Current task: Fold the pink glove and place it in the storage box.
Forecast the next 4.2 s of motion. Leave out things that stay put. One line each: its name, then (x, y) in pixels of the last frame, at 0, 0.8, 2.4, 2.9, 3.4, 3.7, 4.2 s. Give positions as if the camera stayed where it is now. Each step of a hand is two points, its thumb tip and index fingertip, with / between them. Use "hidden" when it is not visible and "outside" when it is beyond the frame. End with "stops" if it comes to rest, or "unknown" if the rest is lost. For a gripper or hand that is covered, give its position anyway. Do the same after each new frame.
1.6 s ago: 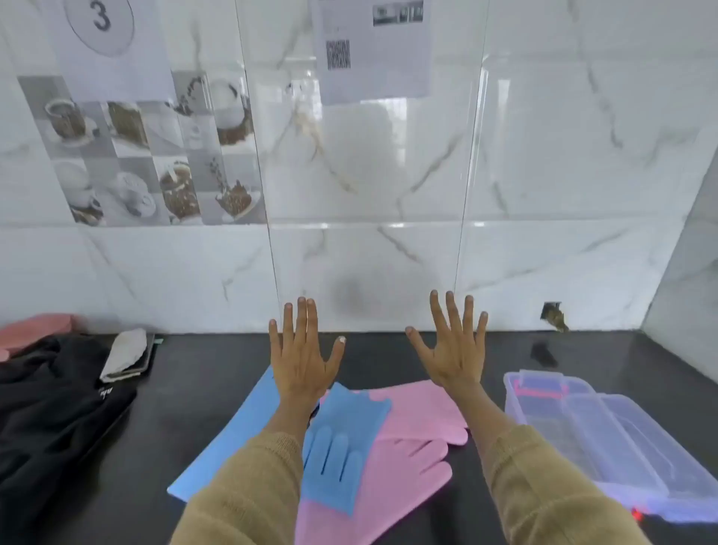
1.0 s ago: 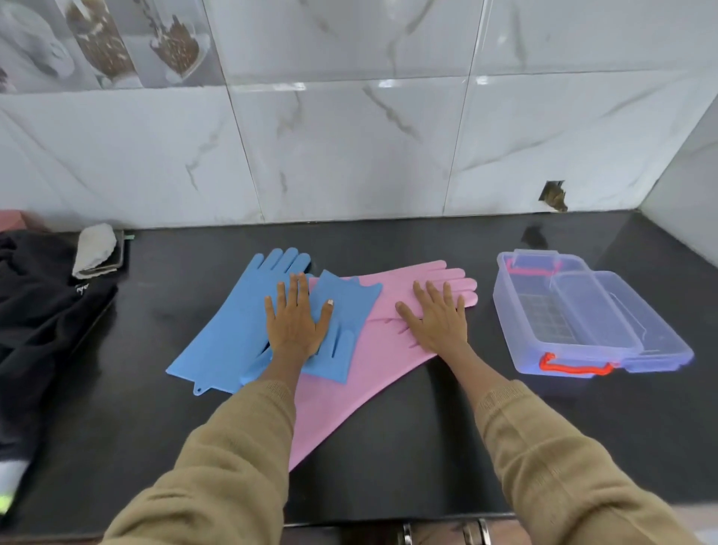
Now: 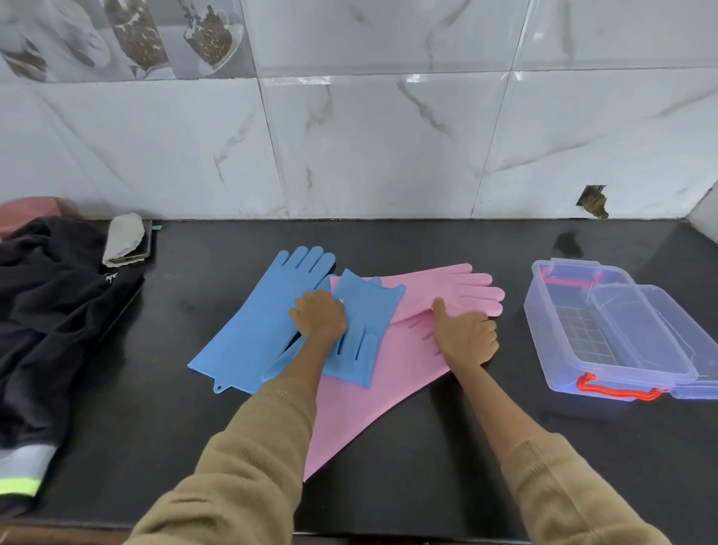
pink rubber glove: (368, 396) (352, 389) (224, 404) (264, 398) (437, 390) (519, 386) (382, 357)
pink rubber glove: (417, 292) (390, 284) (193, 301) stops
blue rubber glove: (356, 328) (337, 324) (133, 384) stops
left hand: (336, 299)/(321, 302) (312, 309)/(301, 296) (285, 344)/(275, 345) (318, 346)/(326, 347) (476, 340)/(479, 351) (478, 290)/(495, 301) (333, 315)/(336, 317)
right hand: (440, 299)/(477, 321) (412, 294)/(419, 290) (286, 325)/(295, 338) (334, 341)/(330, 346) (475, 338)/(463, 343) (502, 318)/(478, 327) (401, 311)/(403, 322)

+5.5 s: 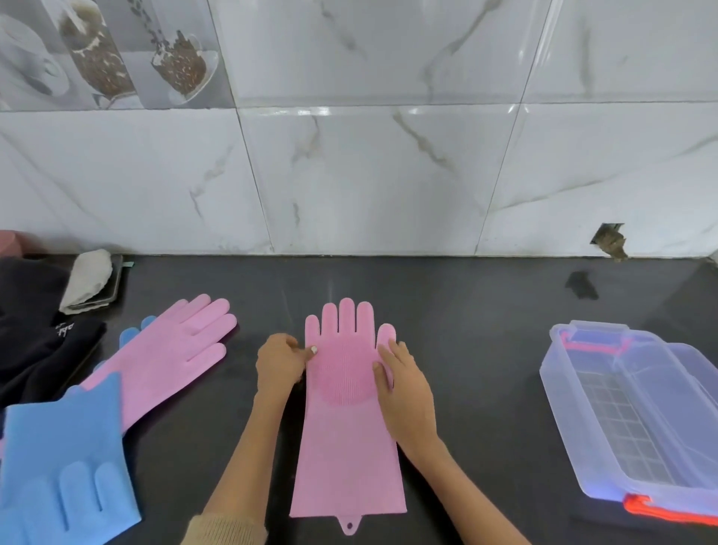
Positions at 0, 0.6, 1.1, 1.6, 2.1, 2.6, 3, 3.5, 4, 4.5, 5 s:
pink rubber glove: (348, 416) (325, 464) (262, 493) (259, 484) (259, 484) (259, 484) (259, 484) (259, 484) (259, 484) (259, 484) (271, 491)
pink rubber glove: (151, 362) (151, 362) (151, 362) (147, 361) (169, 355) (316, 345) (420, 387) (408, 389) (400, 395) (427, 436) (427, 438)
left hand: (314, 347)/(304, 348) (283, 406)/(285, 402) (224, 415)/(228, 411) (184, 376)/(181, 353) (147, 302)/(153, 307) (281, 266)/(294, 271) (368, 301)/(372, 328) (376, 357)/(381, 347) (364, 393)/(356, 386) (385, 428)/(388, 431) (328, 408)/(334, 416)
right hand: (379, 365)/(375, 348) (368, 408)/(368, 378) (318, 412)/(327, 379) (261, 386)/(264, 358) (214, 380)/(219, 348) (329, 332)/(333, 319) (466, 304)/(475, 297) (430, 338)/(442, 331) (435, 405)/(444, 375) (467, 443)/(467, 421) (446, 410)/(441, 406)

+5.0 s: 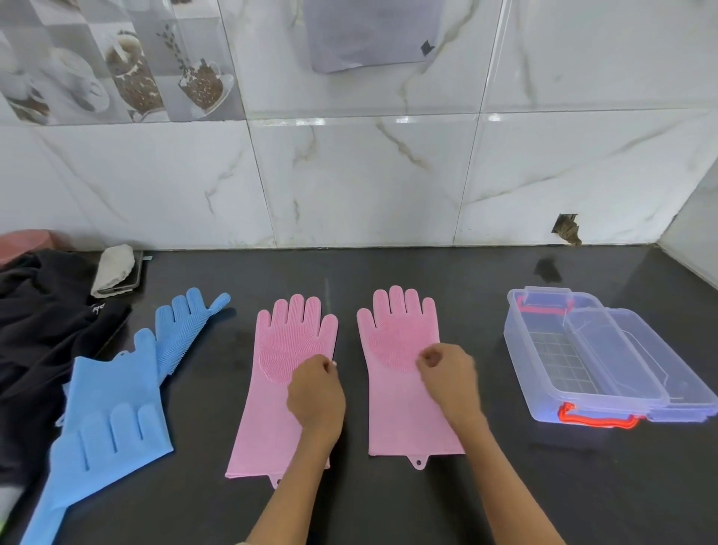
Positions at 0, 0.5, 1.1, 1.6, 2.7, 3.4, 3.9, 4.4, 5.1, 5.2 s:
pink rubber glove: (283, 391) (288, 385) (301, 371) (312, 376) (317, 393) (317, 393) (320, 381) (326, 381) (385, 380) (384, 381)
pink rubber glove: (406, 379) (411, 376) (409, 374) (407, 375) (356, 332) (332, 386) (331, 380) (335, 380) (387, 377) (386, 377)
left hand: (325, 359)/(330, 368) (331, 356)/(333, 361) (343, 349)/(349, 359) (351, 348)/(358, 365) (313, 282)/(316, 281) (289, 364)/(290, 370) (285, 354)/(287, 368) (298, 367)/(297, 370) (352, 354)/(350, 367) (350, 361)/(349, 364)
right hand: (423, 358)/(419, 357) (338, 344)/(336, 360) (356, 342)/(357, 354) (382, 336)/(383, 353) (382, 286)/(379, 281) (366, 355)/(365, 359) (363, 344)/(366, 353) (367, 352)/(381, 359) (419, 358)/(423, 366) (419, 358)/(423, 365)

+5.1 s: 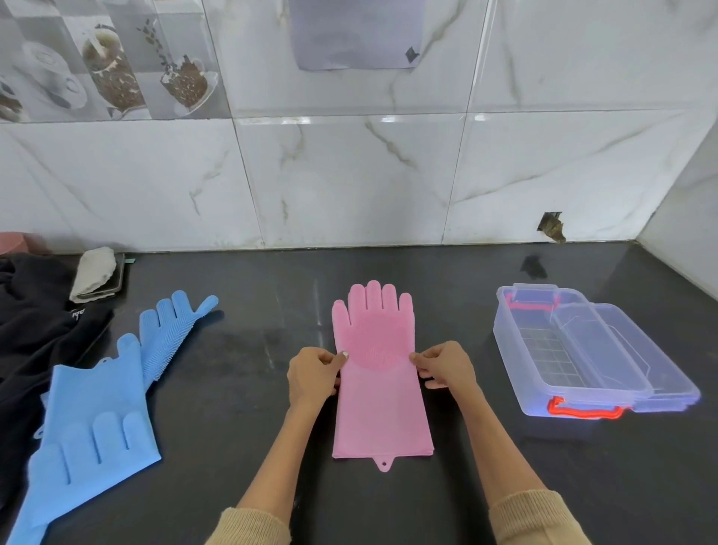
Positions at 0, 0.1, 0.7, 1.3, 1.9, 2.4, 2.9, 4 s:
pink rubber glove: (379, 380) (379, 380) (381, 388) (379, 396) (376, 397) (374, 395) (362, 339) (359, 306)
pink rubber glove: (379, 376) (378, 377) (379, 384) (376, 389) (376, 389) (375, 388) (363, 344) (362, 328)
left hand: (344, 354)/(342, 367) (342, 362)/(341, 365) (335, 368)/(333, 391) (336, 371)/(328, 388) (287, 416)/(320, 398) (305, 405)/(328, 397) (327, 355)/(329, 360) (335, 332)/(331, 351)
right hand: (410, 356)/(415, 364) (410, 357)/(415, 364) (412, 364)/(416, 377) (415, 370)/(418, 382) (422, 380)/(400, 375) (426, 377)/(404, 377) (406, 337)/(411, 353) (394, 314)/(404, 338)

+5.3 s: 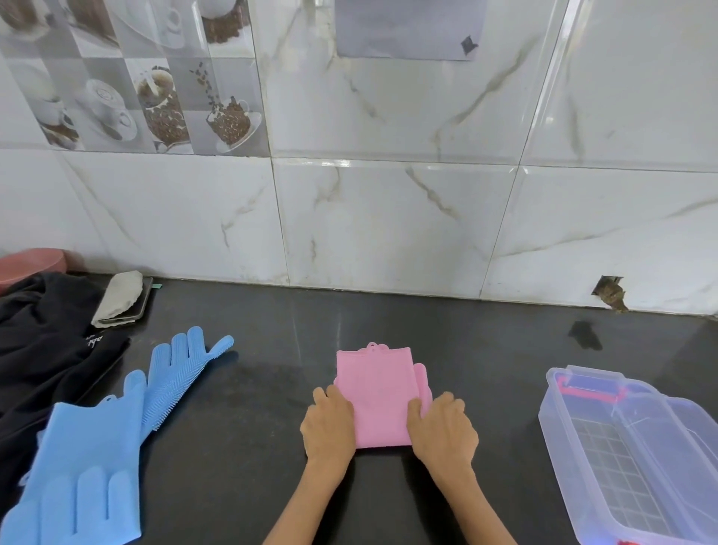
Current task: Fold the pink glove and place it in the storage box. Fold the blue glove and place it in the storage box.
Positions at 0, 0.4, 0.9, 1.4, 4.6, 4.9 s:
pink rubber glove: (379, 400) (380, 399) (376, 429) (548, 381) hidden (610, 454)
pink rubber glove: (379, 397) (380, 395) (376, 425) (549, 376) hidden (609, 449)
blue rubber glove: (81, 472) (81, 472) (81, 472) hidden (178, 438) (333, 402)
left hand: (333, 397)/(335, 399) (350, 378)/(346, 389) (338, 406)/(355, 421) (501, 357)/(508, 355) unknown
right hand: (419, 395)/(436, 410) (406, 382)/(409, 395) (413, 411)/(400, 405) (606, 370)/(588, 363) (240, 397)/(243, 397) (381, 386)/(394, 368)

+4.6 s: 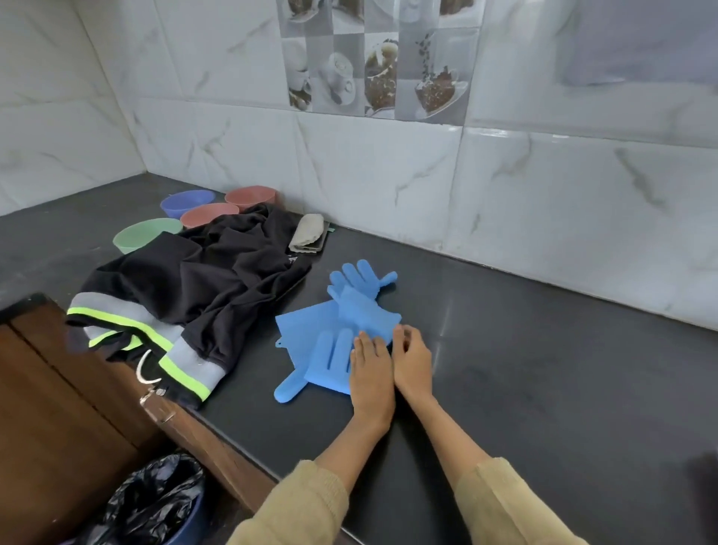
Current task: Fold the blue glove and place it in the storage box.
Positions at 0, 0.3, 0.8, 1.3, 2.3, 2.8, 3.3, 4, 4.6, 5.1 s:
blue rubber glove: (346, 343) (479, 360) (531, 370) (526, 388) (468, 403) (422, 386) (413, 383) stops
blue rubber glove: (314, 320) (314, 320) (314, 320) (314, 320) (314, 320) (314, 320) (336, 318) (479, 335) (563, 442) (578, 453)
right hand: (397, 328)/(395, 330) (524, 361)/(540, 350) (560, 383)/(572, 365) (564, 474)/(566, 462) (503, 392)/(502, 398) (454, 374)/(453, 384) (458, 348)/(461, 367) (512, 313)/(472, 312) (594, 413)/(637, 407) (618, 417)/(627, 411)

